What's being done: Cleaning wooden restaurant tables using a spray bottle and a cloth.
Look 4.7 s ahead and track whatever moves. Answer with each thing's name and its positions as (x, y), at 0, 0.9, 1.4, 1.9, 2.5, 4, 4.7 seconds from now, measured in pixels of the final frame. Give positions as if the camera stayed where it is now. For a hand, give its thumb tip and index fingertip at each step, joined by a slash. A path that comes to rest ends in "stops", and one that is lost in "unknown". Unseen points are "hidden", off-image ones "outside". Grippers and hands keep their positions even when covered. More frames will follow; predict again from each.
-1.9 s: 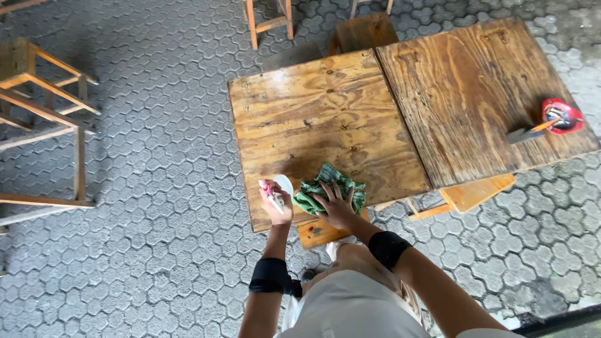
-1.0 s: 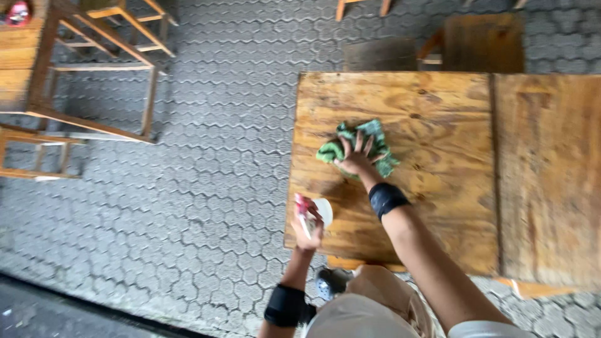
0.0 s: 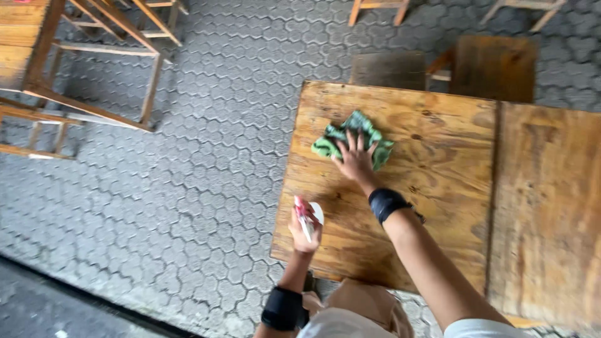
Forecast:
green cleaning cloth: (354, 142) (346, 255) (342, 228) (339, 122) (329, 117) (301, 239) (299, 187)
white spray bottle with pink nozzle: (309, 217) (271, 269) (282, 253) (290, 220) (287, 214) (353, 287) (331, 252)
left hand: (315, 218)/(304, 200) (277, 273)/(272, 254) (288, 257)/(283, 242) (291, 219)/(289, 215) (292, 217)/(287, 207) (330, 242)/(287, 228) (327, 209)/(301, 167)
right hand: (332, 157)/(336, 140) (321, 261)/(332, 242) (316, 234)/(333, 214) (315, 129)/(326, 114) (308, 129)/(315, 113) (341, 305)/(354, 263) (331, 263)/(328, 245)

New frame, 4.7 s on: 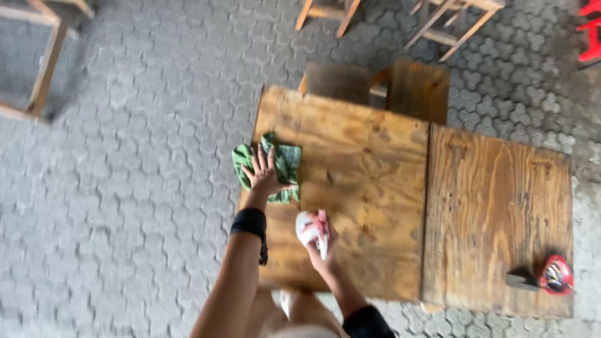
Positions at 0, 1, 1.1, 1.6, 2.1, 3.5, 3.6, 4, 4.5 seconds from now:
green cleaning cloth: (267, 169) (277, 151) (270, 185) (268, 229) (259, 173) (271, 198) (268, 209) (268, 230) (267, 207)
white spray bottle with pink nozzle: (313, 229) (307, 192) (311, 204) (325, 228) (312, 216) (338, 253) (337, 260) (336, 272) (331, 232)
left hand: (295, 191)/(269, 148) (281, 174)/(295, 149) (278, 203)/(290, 182) (284, 246)/(269, 213) (276, 180)/(260, 148) (290, 206)/(278, 175) (289, 221)/(273, 189) (295, 239)/(265, 207) (293, 219)/(260, 182)
right hand: (311, 240)/(311, 222) (305, 197)/(309, 183) (310, 206)/(318, 191) (317, 231)/(326, 222) (306, 219)/(315, 204) (333, 254)/(342, 240) (332, 261)/(340, 251) (329, 271)/(337, 258) (327, 234)/(332, 222)

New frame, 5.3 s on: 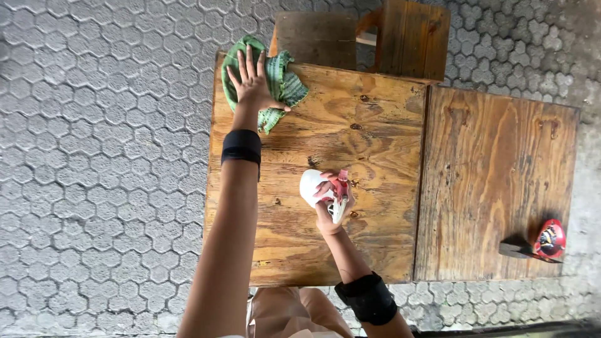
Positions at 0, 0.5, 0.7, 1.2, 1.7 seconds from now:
green cleaning cloth: (262, 83) (276, 168) (281, 216) (278, 259) (276, 225)
white spray bottle with pink nozzle: (324, 191) (343, 232) (357, 262) (368, 297) (363, 275)
left hand: (288, 113)/(259, 49) (300, 185)/(285, 147) (305, 227)/(288, 196) (303, 265)/(281, 241) (304, 236)/(270, 200)
right hand: (322, 197)/(329, 177) (337, 231)/(342, 224) (351, 261)/(356, 255) (362, 295)/(368, 288) (358, 276)/(364, 269)

